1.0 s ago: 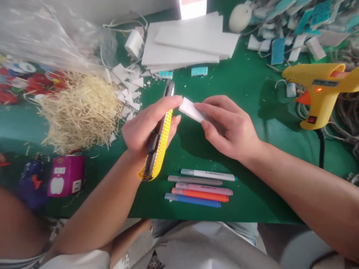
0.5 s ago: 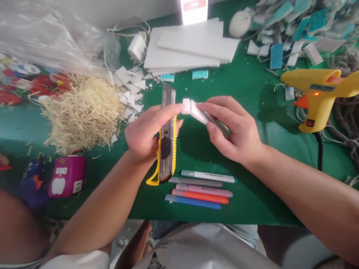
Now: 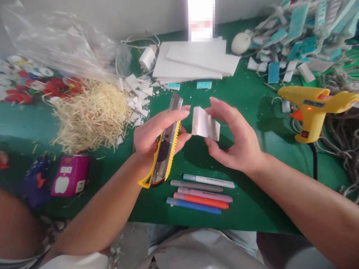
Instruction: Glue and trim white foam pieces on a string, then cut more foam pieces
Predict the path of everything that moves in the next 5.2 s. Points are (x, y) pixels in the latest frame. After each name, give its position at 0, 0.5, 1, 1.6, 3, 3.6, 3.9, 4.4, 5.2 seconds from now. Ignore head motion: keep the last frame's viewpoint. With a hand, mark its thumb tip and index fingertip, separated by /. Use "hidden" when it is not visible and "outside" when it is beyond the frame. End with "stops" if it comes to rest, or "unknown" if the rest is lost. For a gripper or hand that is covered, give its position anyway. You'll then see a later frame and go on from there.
yellow utility knife: (166, 143) (175, 148) (174, 148) (177, 136) (162, 139) (168, 139) (166, 138) (169, 139) (176, 143)
white foam strip: (209, 126) (208, 127) (207, 125) (215, 118) (203, 130) stops
small white foam piece: (196, 121) (195, 131) (192, 128) (184, 124) (184, 116) stops
left hand: (189, 132)/(191, 117) (195, 141)/(201, 124) (189, 135)/(198, 123) (183, 128)/(187, 114) (181, 123)/(185, 115) (185, 126)/(188, 118) (184, 123)/(186, 116) (187, 125)/(189, 118) (191, 130)/(194, 125)
right hand: (209, 140)/(207, 101) (207, 143)/(199, 105) (205, 138)/(202, 103) (214, 127)/(207, 101) (205, 136)/(199, 128) stops

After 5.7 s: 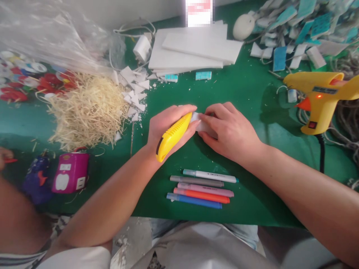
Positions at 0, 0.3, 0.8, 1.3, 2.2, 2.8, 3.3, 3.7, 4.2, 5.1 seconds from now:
yellow utility knife: (174, 135) (173, 136) (177, 139) (176, 142) (175, 145) (174, 145) (173, 146) (171, 148) (169, 150) (166, 153)
left hand: (196, 119)/(195, 109) (192, 118)/(196, 113) (194, 119)/(198, 118) (192, 122)/(199, 119) (192, 123)/(198, 121) (191, 124)/(196, 122) (191, 124)/(196, 124) (190, 126)/(195, 125) (188, 127)/(194, 127) (188, 130)/(195, 129)

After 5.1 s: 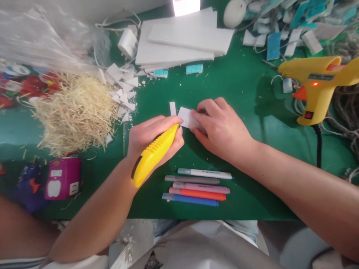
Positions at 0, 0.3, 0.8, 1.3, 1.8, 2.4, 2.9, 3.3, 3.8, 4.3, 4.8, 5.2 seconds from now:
yellow utility knife: (155, 153) (155, 153) (154, 153) (155, 152) (154, 155) (147, 154) (160, 137) (166, 137) (165, 141) (162, 145) (157, 140) (162, 136)
left hand: (178, 128)/(185, 126) (177, 128)/(186, 125) (177, 128)/(184, 125) (178, 127)/(185, 126) (178, 129)/(185, 127) (177, 125)/(183, 121) (186, 118)/(187, 108) (188, 117)/(193, 110) (184, 118)/(189, 116) (183, 123)/(191, 121) (182, 118)/(186, 110) (187, 116)/(190, 109)

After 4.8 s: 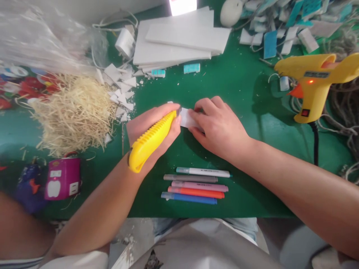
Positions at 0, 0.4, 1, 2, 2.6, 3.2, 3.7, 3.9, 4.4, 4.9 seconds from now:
yellow utility knife: (154, 139) (159, 135) (156, 143) (156, 146) (145, 148) (159, 136) (155, 143) (154, 142) (149, 147) (152, 143)
left hand: (179, 117)/(183, 109) (184, 115)/(187, 108) (180, 120)/(186, 118) (178, 121)/(183, 121) (176, 118)/(179, 114) (184, 116)/(185, 109) (180, 120)/(185, 119) (179, 119)/(184, 118) (177, 121)/(181, 120) (178, 118)/(181, 115)

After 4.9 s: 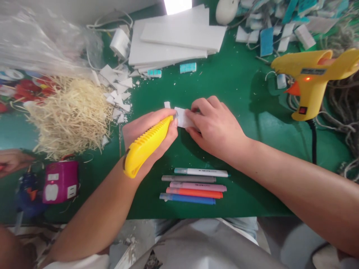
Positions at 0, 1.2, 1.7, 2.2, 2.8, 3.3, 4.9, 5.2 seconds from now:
yellow utility knife: (148, 144) (155, 147) (145, 150) (153, 148) (153, 149) (148, 151) (128, 152) (133, 153)
left hand: (174, 118)/(178, 115) (176, 122)/(182, 120) (173, 121)/(179, 117) (176, 123)/(181, 119) (175, 125)/(182, 120) (174, 124)/(180, 119) (159, 122)/(155, 95) (163, 123)/(155, 103)
right hand: (189, 123)/(187, 119) (189, 121)/(186, 118) (189, 122)/(187, 119) (189, 122)/(187, 119) (190, 122)/(186, 119) (190, 123)/(186, 120) (191, 124)/(175, 90) (187, 128)/(171, 79)

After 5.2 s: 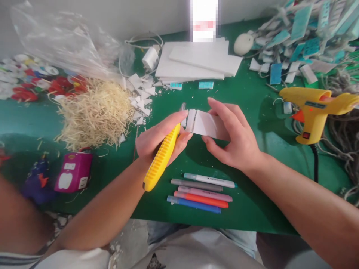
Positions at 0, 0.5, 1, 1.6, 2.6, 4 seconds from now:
yellow utility knife: (164, 153) (162, 151) (179, 146) (178, 149) (183, 145) (149, 132)
small white foam piece: (191, 120) (191, 125) (193, 131) (195, 131) (194, 131) hidden
left hand: (189, 132)/(188, 115) (191, 135)/(185, 109) (204, 150)/(198, 111) (206, 146)/(197, 113) (198, 141)/(196, 117) (167, 119)/(171, 102)
right hand: (205, 137)/(204, 99) (208, 142)/(204, 104) (212, 144)/(204, 104) (214, 146)/(200, 116) (211, 142)/(200, 121) (214, 132)/(210, 116)

